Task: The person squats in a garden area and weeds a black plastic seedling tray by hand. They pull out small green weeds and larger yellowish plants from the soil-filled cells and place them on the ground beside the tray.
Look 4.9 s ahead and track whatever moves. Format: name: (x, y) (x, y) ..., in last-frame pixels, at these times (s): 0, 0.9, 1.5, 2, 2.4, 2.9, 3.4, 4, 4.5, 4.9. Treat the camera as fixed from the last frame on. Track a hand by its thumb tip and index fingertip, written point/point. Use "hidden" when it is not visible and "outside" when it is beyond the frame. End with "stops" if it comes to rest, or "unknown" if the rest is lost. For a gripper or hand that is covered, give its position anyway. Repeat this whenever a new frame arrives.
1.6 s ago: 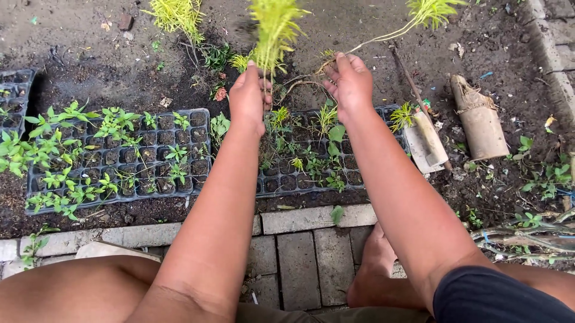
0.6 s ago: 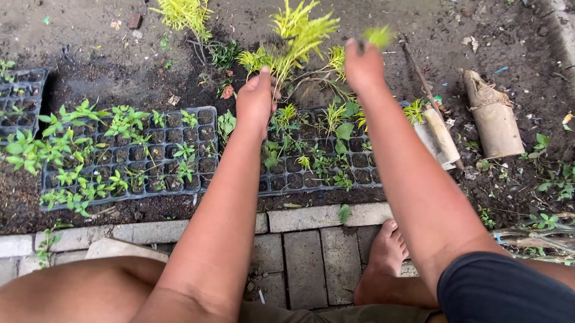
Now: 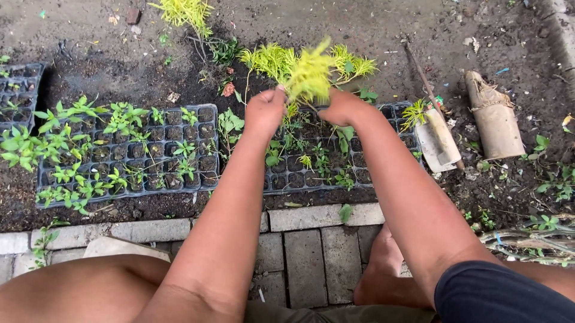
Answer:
bunch of yellow-green plants: (305, 79) (246, 38) (242, 39) (280, 50) (311, 50) (376, 39) (347, 81) stops
bushy long-stemmed yellow-green plant: (274, 65) (284, 75) (298, 19) (242, 34) hidden hidden hidden hidden hidden hidden
small yellow-green tufted seedling: (249, 66) (249, 66) (249, 66) (249, 66) (249, 66) (249, 66) (235, 63) (209, 40) (240, 27) (219, 47)
small green leaf sprig: hidden hidden hidden hidden hidden hidden (227, 98) (222, 56) (236, 52) (244, 44)
left hand: (276, 89)/(286, 100) (235, 56)/(253, 61) (250, 73)/(235, 55) (280, 66)/(278, 66) (304, 98)/(304, 89) (221, 74)/(223, 75) (233, 114)/(232, 116) (214, 58)/(219, 61) (238, 66)/(241, 67) (216, 88)/(219, 88)
right hand: (322, 113)/(332, 96) (342, 139)/(344, 137) (346, 69)/(343, 66) (296, 114)/(292, 109) (307, 74)/(302, 88) (350, 45)/(345, 42) (300, 51)/(296, 52) (293, 42)/(284, 44) (257, 63)/(249, 60) (261, 58)/(256, 57)

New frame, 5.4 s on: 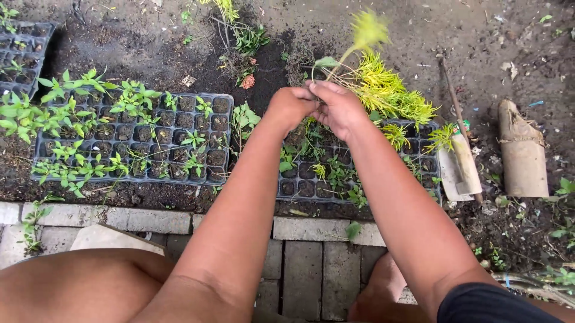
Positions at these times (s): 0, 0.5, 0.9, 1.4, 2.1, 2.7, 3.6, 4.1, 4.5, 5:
broad-leaved green weed: (243, 122) (243, 122) (249, 126) (266, 60) (333, 19) (363, 13) (352, 30) (352, 28) (352, 25) (364, 28)
left hand: (314, 101)/(312, 95) (269, 130)/(254, 131) (258, 154)/(238, 137) (273, 82)/(263, 73) (334, 26)/(329, 7) (351, 46)/(353, 39) (346, 44)/(346, 34) (346, 35)/(351, 26) (351, 34)/(353, 21) (360, 44)/(362, 39)
right hand: (313, 82)/(309, 80) (368, 59)/(370, 73) (354, 88)/(353, 96) (355, 75)/(352, 73) (348, 75)/(345, 56) (360, 61)/(360, 43) (346, 67)/(343, 70) (344, 69)/(340, 67) (358, 60)/(363, 37) (379, 40)/(379, 28)

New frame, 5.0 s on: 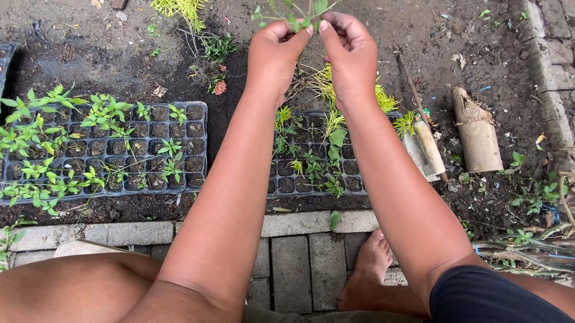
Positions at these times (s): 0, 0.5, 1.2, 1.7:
broad-leaved green weed: (305, 15) (316, 18) (316, 21) (295, 39)
left hand: (309, 34)/(311, 30) (316, 39)/(319, 31) (314, 51)/(316, 46) (285, 70)/(284, 64)
right hand: (324, 29)/(323, 18) (327, 29)/(324, 30) (323, 37)/(320, 35) (304, 68)/(301, 68)

